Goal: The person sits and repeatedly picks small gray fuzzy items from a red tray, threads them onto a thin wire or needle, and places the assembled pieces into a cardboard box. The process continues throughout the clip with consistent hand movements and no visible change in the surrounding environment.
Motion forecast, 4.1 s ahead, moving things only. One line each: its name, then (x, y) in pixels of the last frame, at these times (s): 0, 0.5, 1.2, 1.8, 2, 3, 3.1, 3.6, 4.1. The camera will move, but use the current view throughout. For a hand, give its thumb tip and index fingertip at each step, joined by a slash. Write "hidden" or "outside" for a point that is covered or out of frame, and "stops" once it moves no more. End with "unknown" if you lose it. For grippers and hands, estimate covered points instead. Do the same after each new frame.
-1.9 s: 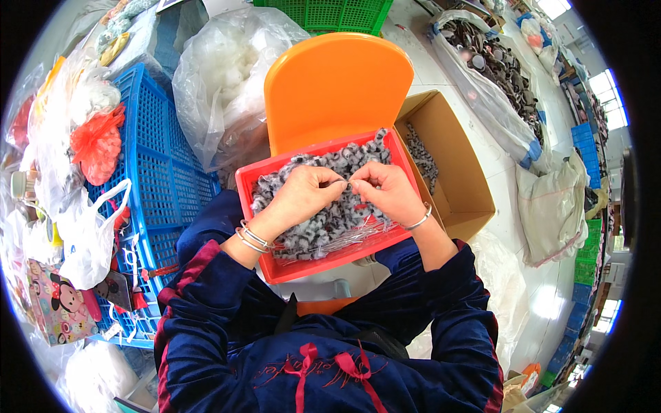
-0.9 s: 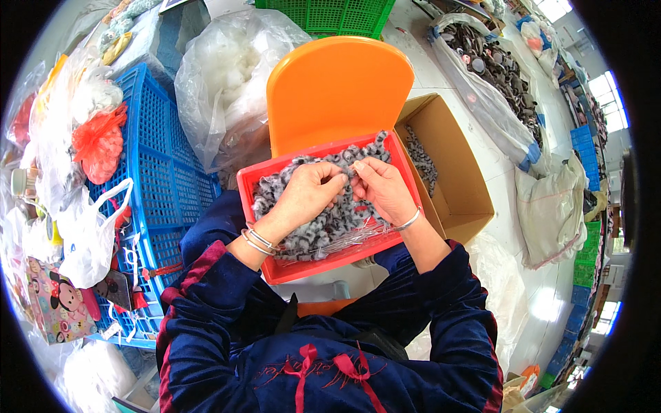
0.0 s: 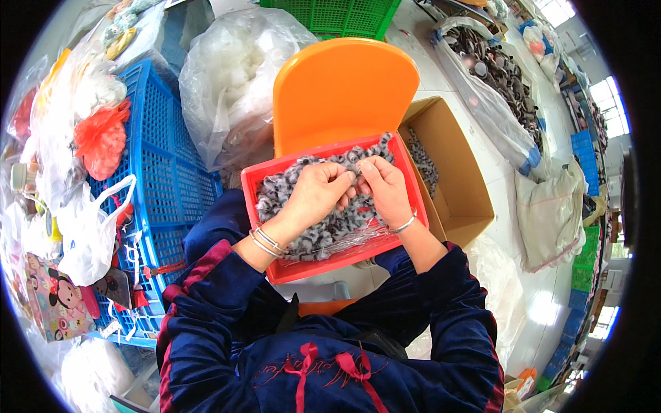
gray striped fuzzy piece: hidden hidden hidden (340, 192) (341, 179) (337, 175) (336, 171) (319, 167) (354, 188)
thin silver wire: hidden hidden hidden hidden (351, 219) (378, 153) (374, 162) (373, 156) (365, 156)
left hand: (351, 176)/(351, 189) (352, 179)/(353, 191) (339, 216)/(338, 205) (339, 198)/(341, 190) (341, 188)/(344, 185) (337, 157)/(343, 166) (331, 149)/(338, 158) (329, 168)/(331, 157) (349, 194)/(346, 194)
right hand: (360, 168)/(357, 173) (360, 171)/(359, 175) (420, 175)/(421, 169) (356, 231)/(359, 230) (364, 217)/(365, 217) (384, 167)/(377, 173) (374, 173)/(367, 180) (370, 179)/(367, 179) (361, 191)/(365, 185)

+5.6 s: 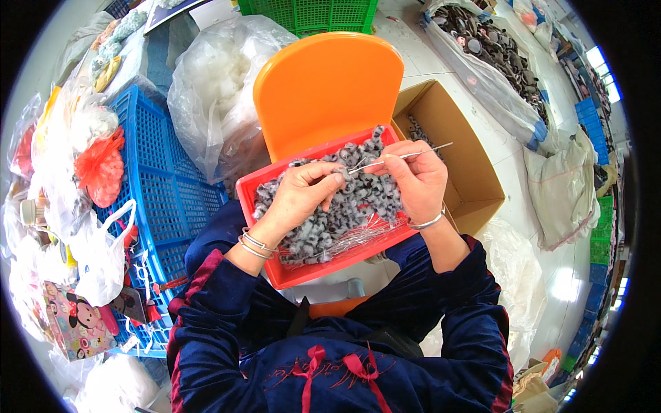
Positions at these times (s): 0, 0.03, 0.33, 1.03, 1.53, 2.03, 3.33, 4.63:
thin silver wire: (400, 157) (399, 158) (399, 162) (393, 159) (399, 164) (401, 165) (365, 175) (368, 172)
right hand: (387, 160)/(390, 156) (385, 161)/(388, 158) (384, 163)/(388, 162) (381, 159)/(386, 163) (384, 163)/(388, 166) (388, 162)/(392, 166) (353, 177)/(354, 173) (362, 178)/(357, 173)

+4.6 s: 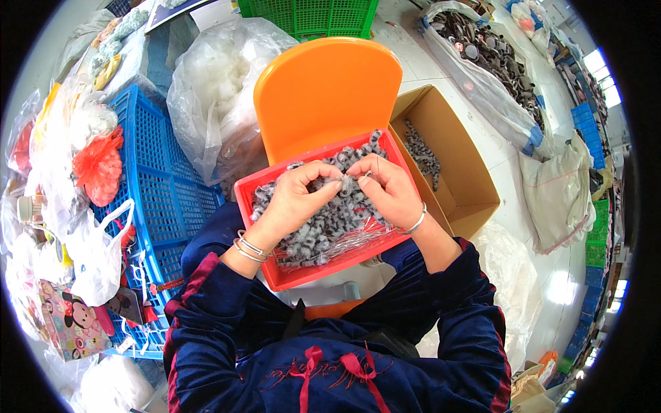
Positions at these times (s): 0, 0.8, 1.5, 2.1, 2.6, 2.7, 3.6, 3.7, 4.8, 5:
gray striped fuzzy piece: (346, 182) (336, 175) (333, 168) (332, 172) (333, 172) (334, 173) (338, 182) stops
thin silver wire: (366, 176) (394, 143) (389, 163) (385, 171) (385, 171) (385, 171) (389, 165) (389, 165) (381, 173) (374, 168)
left hand: (338, 185)/(338, 180) (336, 182)/(336, 180) (328, 169)/(333, 176) (327, 168)/(332, 178) (329, 170)/(334, 178) (330, 171)/(335, 179) (336, 182)/(342, 180) stops
right hand: (359, 181)/(354, 177) (384, 152)/(372, 159) (387, 163)/(375, 162) (379, 170)/(369, 170) (378, 170)/(369, 170) (378, 168)/(369, 169) (384, 163)/(373, 168) (382, 165)/(372, 170) (362, 176)/(352, 179) (380, 163)/(372, 163)

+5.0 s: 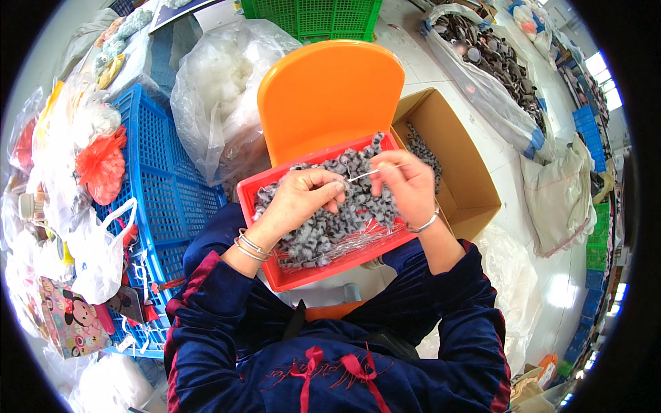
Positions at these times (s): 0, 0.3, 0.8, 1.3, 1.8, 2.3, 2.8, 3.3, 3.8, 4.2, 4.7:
gray striped fuzzy piece: (344, 185) (342, 186) (345, 185) (344, 184) (334, 175) (338, 172) (338, 177) (335, 181) (334, 181) (347, 178) (347, 182)
thin silver wire: (377, 170) (364, 175) (351, 182) hidden hidden hidden hidden hidden hidden hidden hidden
left hand: (340, 185)/(343, 188) (339, 185)/(341, 191) (341, 186)/(342, 191) (341, 187)/(339, 192) (334, 183)/(332, 187) (333, 178)/(336, 159) (334, 185)/(329, 149) (334, 184)/(329, 151) (335, 186)/(331, 155) (341, 186)/(341, 194) (342, 190)/(337, 196)
right hand: (382, 166)/(375, 165) (372, 168)/(371, 176) (358, 180)/(354, 181) (354, 182)/(352, 182) (343, 178)/(347, 176) (348, 165)/(343, 173) (344, 170)/(340, 178) (341, 174)/(339, 180) (339, 177)/(339, 182) (351, 168)/(354, 186) (353, 173)/(361, 189)

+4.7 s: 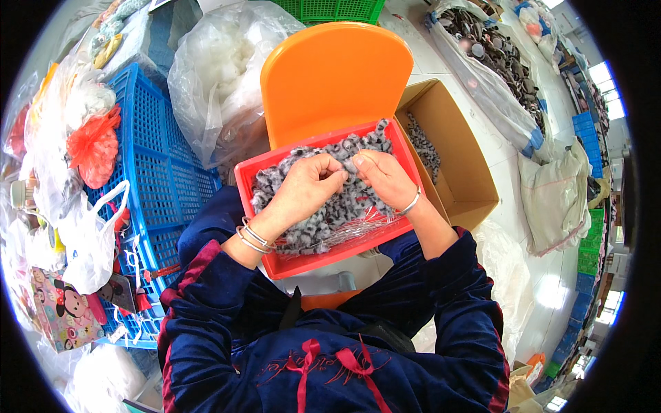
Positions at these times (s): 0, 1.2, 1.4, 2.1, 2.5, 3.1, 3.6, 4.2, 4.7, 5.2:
gray striped fuzzy piece: hidden (332, 188) (331, 172) (346, 182) (351, 170) (346, 171) (345, 166) (343, 158) (345, 151) (345, 152)
thin silver wire: hidden hidden (357, 210) hidden hidden hidden (404, 159) (392, 160) (395, 158) (398, 160)
left hand: (345, 175)/(339, 182) (328, 198)/(328, 192) (336, 183)/(338, 181) (346, 192)/(326, 203) (348, 174)/(348, 183) (339, 170)/(342, 177) (340, 163)/(344, 165) (337, 157)/(343, 155) (338, 155)/(342, 153) (337, 155)/(341, 149)
right hand: (356, 158)/(364, 175) (373, 223)/(374, 218) (378, 209)/(372, 206) (358, 187)/(356, 165) (356, 176)/(354, 169) (351, 217)/(353, 216) (403, 159)/(405, 156) (389, 162)/(394, 160) stops

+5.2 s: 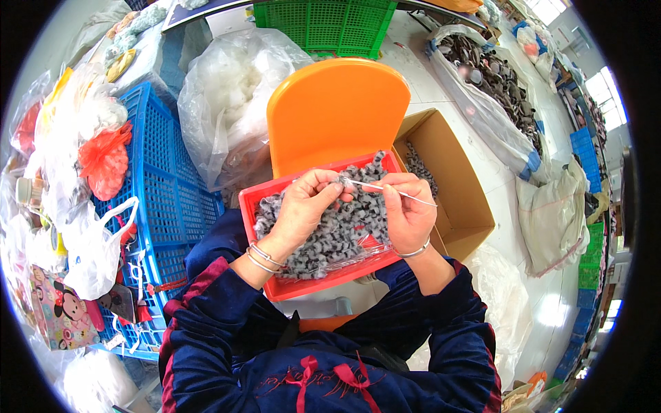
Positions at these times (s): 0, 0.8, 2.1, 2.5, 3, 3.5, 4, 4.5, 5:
gray striped fuzzy piece: (344, 183) (351, 194) (350, 197) (351, 203) (352, 198) (345, 192) (340, 195) stops
thin silver wire: (393, 191) (409, 173) (367, 194) (361, 199) (361, 189) (398, 180) (387, 190) (387, 191) (360, 195)
left hand: (336, 186)/(339, 180) (342, 192)/(348, 190) (343, 203)/(338, 213) (344, 207)/(338, 220) (344, 204)/(346, 205) (342, 200)/(343, 197) (339, 202)/(338, 202) stops
right hand: (385, 191)/(391, 188) (410, 165)/(401, 157) (356, 199)/(356, 193) (360, 199)/(353, 200) (364, 189)/(360, 192) (403, 175)/(391, 173) (387, 187)/(380, 184) (386, 189)/(380, 184) (382, 185)/(374, 183)

